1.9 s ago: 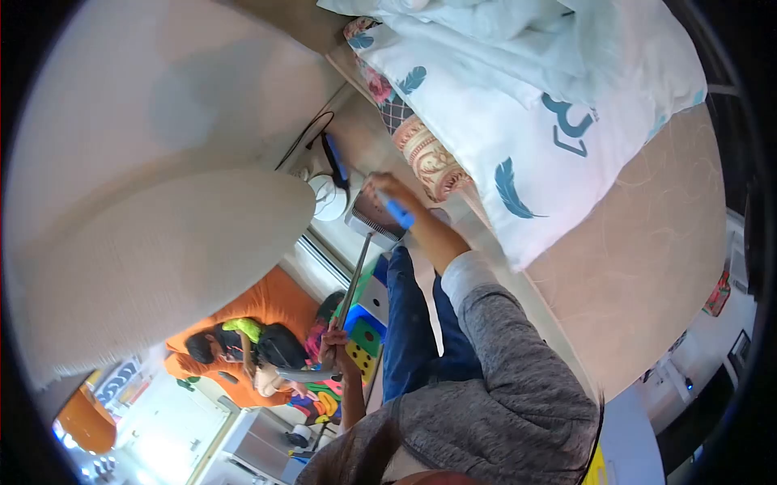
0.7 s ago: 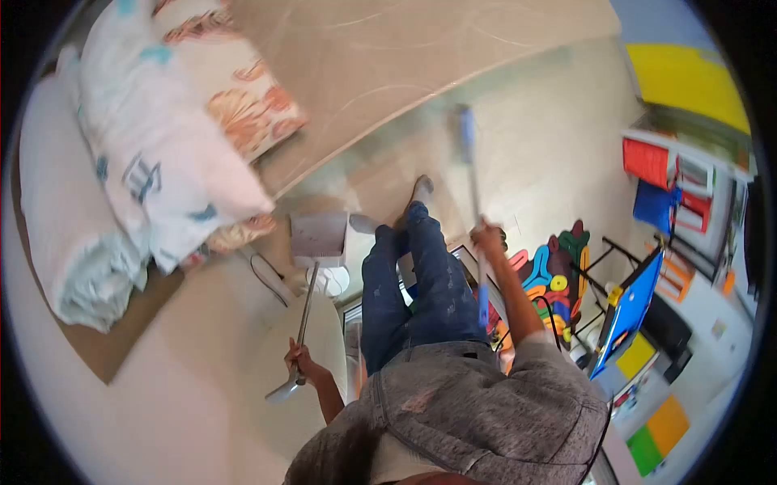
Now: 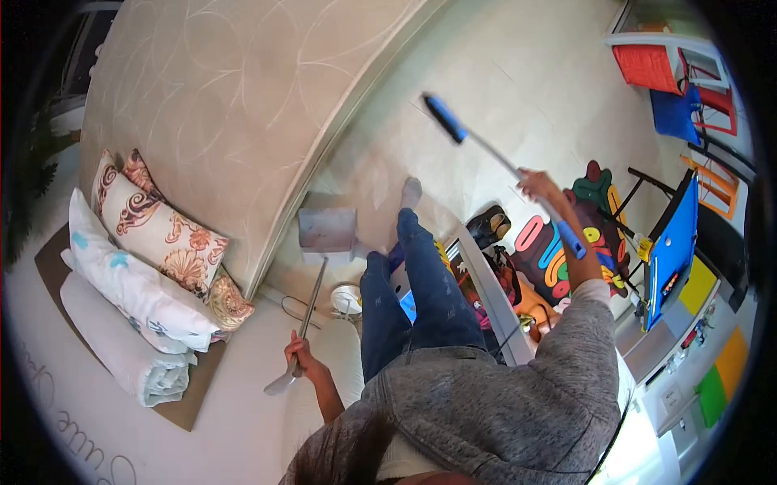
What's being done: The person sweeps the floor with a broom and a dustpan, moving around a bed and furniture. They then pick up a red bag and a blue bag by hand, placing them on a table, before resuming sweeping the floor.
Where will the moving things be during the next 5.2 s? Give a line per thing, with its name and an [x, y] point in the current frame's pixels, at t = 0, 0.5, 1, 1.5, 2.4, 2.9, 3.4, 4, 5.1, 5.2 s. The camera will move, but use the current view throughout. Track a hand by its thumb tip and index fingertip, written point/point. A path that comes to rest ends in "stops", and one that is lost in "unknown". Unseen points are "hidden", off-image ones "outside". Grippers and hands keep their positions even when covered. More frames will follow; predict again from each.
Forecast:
blue and gray broom: [504, 164] [497, 188] [433, 273] [371, 296] [509, 243] [570, 230] [585, 148] [626, 178] [634, 164] [630, 168]
gray long-handled dustpan: [317, 285] [365, 221] [368, 168] [370, 173] [426, 146] [501, 103] [537, 75] [558, 82] stops
left hand: [301, 343]/[301, 348] [321, 287]/[320, 294] [308, 206]/[306, 217] [311, 195]/[307, 207] [374, 180]/[372, 188] [468, 118]/[465, 124] [521, 77]/[522, 80] [550, 73]/[552, 75] [560, 82]/[564, 85] [556, 81]/[560, 84]
right hand: [516, 183]/[511, 167] [506, 218]/[505, 201] [419, 321]/[432, 302] [368, 288]/[368, 295] [509, 243]/[504, 238] [570, 238]/[561, 232] [584, 155]/[579, 149] [626, 194]/[623, 190] [631, 159]/[630, 160] [625, 164]/[624, 163]

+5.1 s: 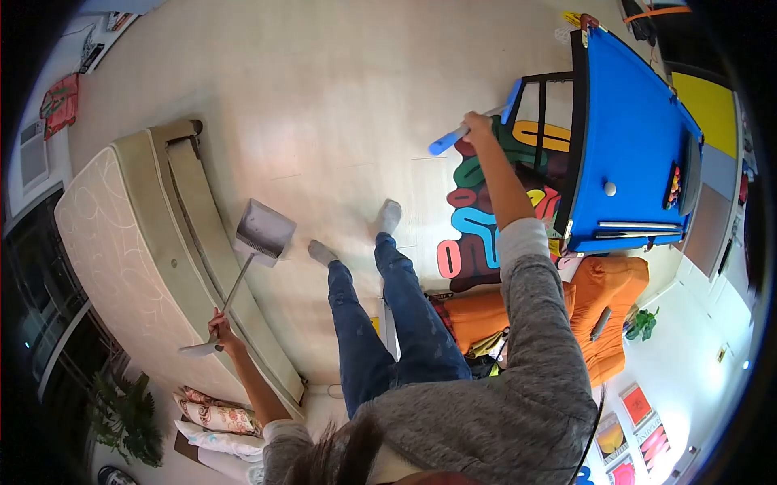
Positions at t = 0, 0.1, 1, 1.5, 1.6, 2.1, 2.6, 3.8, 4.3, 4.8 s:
blue and gray broom: [476, 122] [471, 138] [386, 158] [375, 177] [383, 158] [279, 96] [284, 140] [293, 99] [381, 48] [345, 260]
gray long-handled dustpan: [243, 272] [243, 270] [228, 278] [206, 284] [203, 285] [237, 306] [266, 318] [244, 287] [236, 272] [242, 281]
left hand: [219, 319]/[221, 320] [219, 319]/[220, 319] [216, 319]/[218, 322] [203, 324]/[206, 327] [204, 326]/[207, 330] [254, 370]/[258, 374] [295, 383]/[298, 387] [258, 345]/[265, 348] [249, 315]/[251, 322] [246, 295]/[247, 300]
right hand: [464, 124]/[465, 123] [456, 144]/[458, 139] [406, 210]/[406, 178] [378, 215]/[384, 190] [403, 201]/[403, 175] [276, 113]/[281, 89] [322, 133]/[293, 130] [332, 101]/[304, 94] [400, 69]/[392, 47] [380, 303]/[369, 276]

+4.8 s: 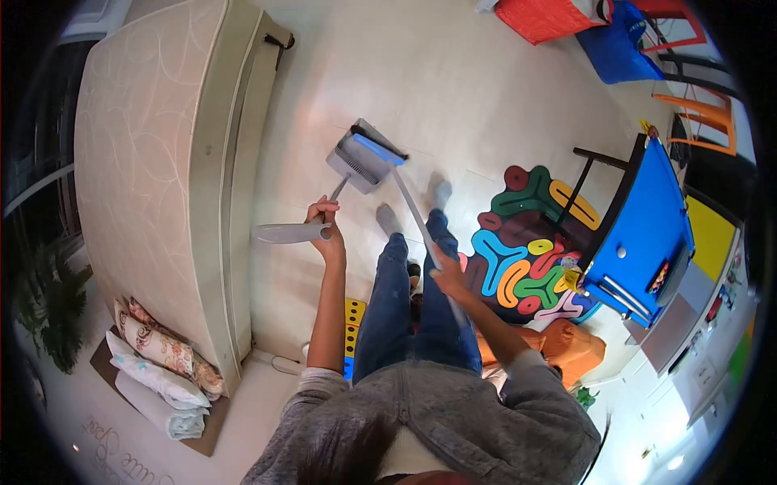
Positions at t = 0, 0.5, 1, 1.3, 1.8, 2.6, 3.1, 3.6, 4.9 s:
blue and gray broom: [419, 221] [418, 214] [480, 210] [364, 250] [354, 244] [444, 75] [432, 246] [439, 243] [451, 252]
gray long-handled dustpan: [339, 188] [340, 202] [298, 208] [287, 200] [277, 197] [334, 221] [342, 253] [350, 262] [338, 280]
left hand: [331, 206]/[335, 209] [328, 211]/[331, 215] [277, 226]/[277, 232] [284, 216]/[286, 222] [274, 213]/[278, 210] [330, 281]/[333, 287] [337, 280]/[340, 281] [341, 280]/[343, 281] [339, 294]/[341, 295]
right hand: [435, 271]/[436, 243] [423, 248]/[425, 222] [467, 219]/[466, 219] [364, 290]/[375, 266] [353, 283]/[365, 259] [436, 87]/[445, 70] [467, 276]/[454, 252] [455, 269]/[446, 244] [465, 279]/[458, 255]

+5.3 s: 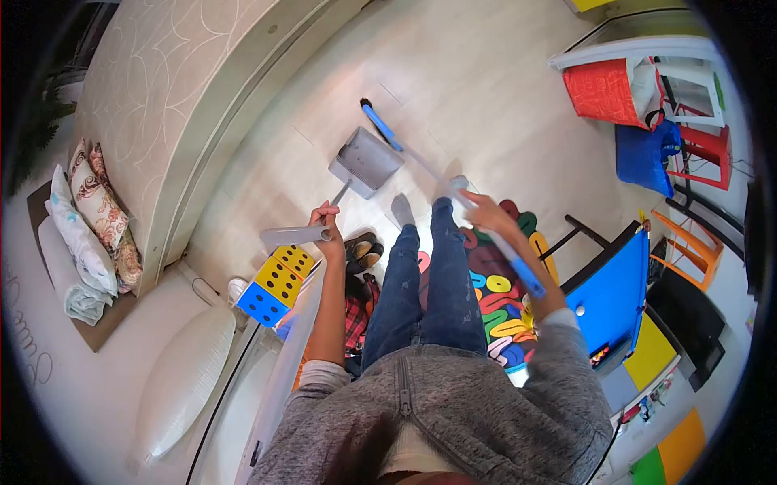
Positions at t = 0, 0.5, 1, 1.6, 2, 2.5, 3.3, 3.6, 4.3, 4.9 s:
blue and gray broom: [452, 192] [427, 212] [424, 121] [427, 183] [431, 233] [536, 117] [384, 188] [459, 226] [424, 205] [493, 211]
gray long-handled dustpan: [340, 195] [336, 197] [306, 236] [303, 239] [310, 239] [373, 245] [411, 285] [409, 297] [412, 300] [409, 309]
left hand: [331, 211]/[335, 213] [329, 213]/[332, 215] [288, 267]/[290, 270] [284, 262]/[286, 264] [293, 265]/[295, 267] [363, 324]/[364, 327] [423, 322]/[422, 322] [417, 323]/[418, 325] [420, 327]/[421, 329] [417, 335]/[418, 337]
right hand: [468, 217]/[461, 191] [438, 237]/[436, 211] [419, 134]/[424, 116] [425, 221]/[431, 195] [458, 270]/[450, 245] [522, 117]/[524, 121] [409, 197]/[390, 187] [503, 231]/[475, 220] [460, 215]/[434, 202] [533, 234]/[512, 210]

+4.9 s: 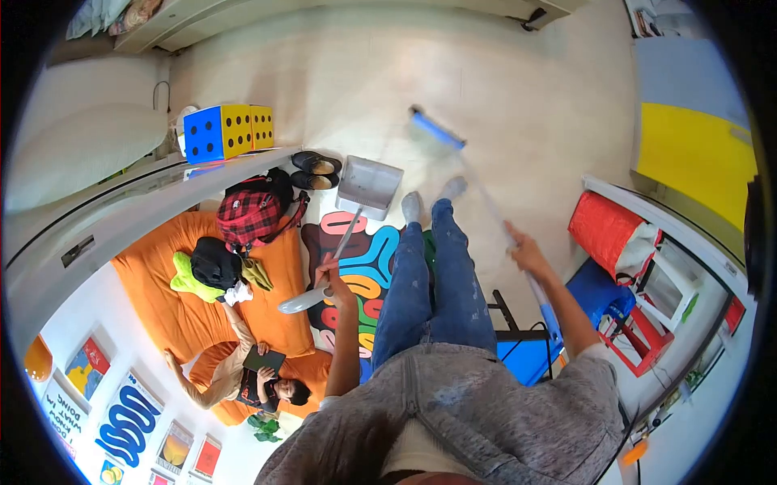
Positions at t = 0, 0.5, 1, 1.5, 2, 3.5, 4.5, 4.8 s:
blue and gray broom: [492, 209] [431, 250] [433, 241] [444, 246] [522, 251] [659, 268] [689, 229] [698, 256]
gray long-handled dustpan: [348, 233] [349, 231] [354, 230] [360, 239] [380, 212] [657, 215] [673, 213] [661, 214]
left hand: [334, 264]/[334, 267] [335, 255]/[336, 259] [327, 258]/[328, 259] [322, 260]/[321, 261] [316, 268]/[316, 272] [650, 210]/[648, 207] [666, 213]/[670, 203] [665, 202]/[668, 194]
right hand: [510, 253]/[507, 222] [455, 280]/[450, 252] [441, 269]/[435, 244] [431, 269]/[429, 246] [508, 288]/[519, 264] [624, 248]/[625, 255] [652, 202]/[650, 200] [627, 255]/[626, 257]

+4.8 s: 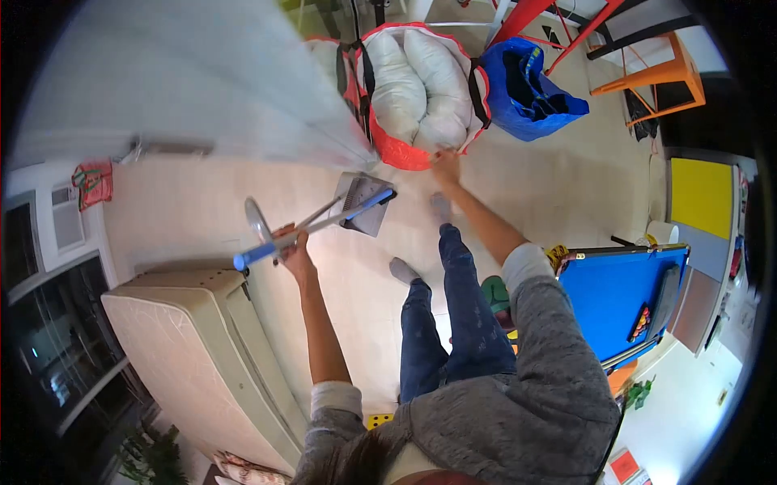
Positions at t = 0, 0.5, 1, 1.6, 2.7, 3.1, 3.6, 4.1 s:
blue and gray broom: [318, 226] [355, 126] [358, 120] [366, 127] [591, 64] stops
gray long-handled dustpan: [328, 209] [366, 163] [367, 162] [374, 165] [512, 112] stops
red bag with white pillows: [420, 97] [415, 100] [402, 104] [479, 129] [566, 189] [563, 192] [593, 181] [687, 158]
blue tote bag: [529, 89] [529, 89] [529, 89] [529, 89] [529, 89] [525, 93] [564, 78] [630, 116]
left hand: [305, 232]/[288, 229] [309, 209]/[295, 215] [321, 198]/[308, 205] [318, 195]/[298, 203] [536, 83]/[543, 71] [530, 101]/[514, 88] [569, 73]/[568, 78] [690, 148]/[681, 171]
right hand: [432, 157]/[436, 150] [442, 105]/[447, 111] [358, 83]/[359, 88] [517, 127]/[526, 132] [585, 212]/[589, 212] [581, 212]/[585, 214] [619, 187]/[623, 186] [724, 170]/[725, 175]

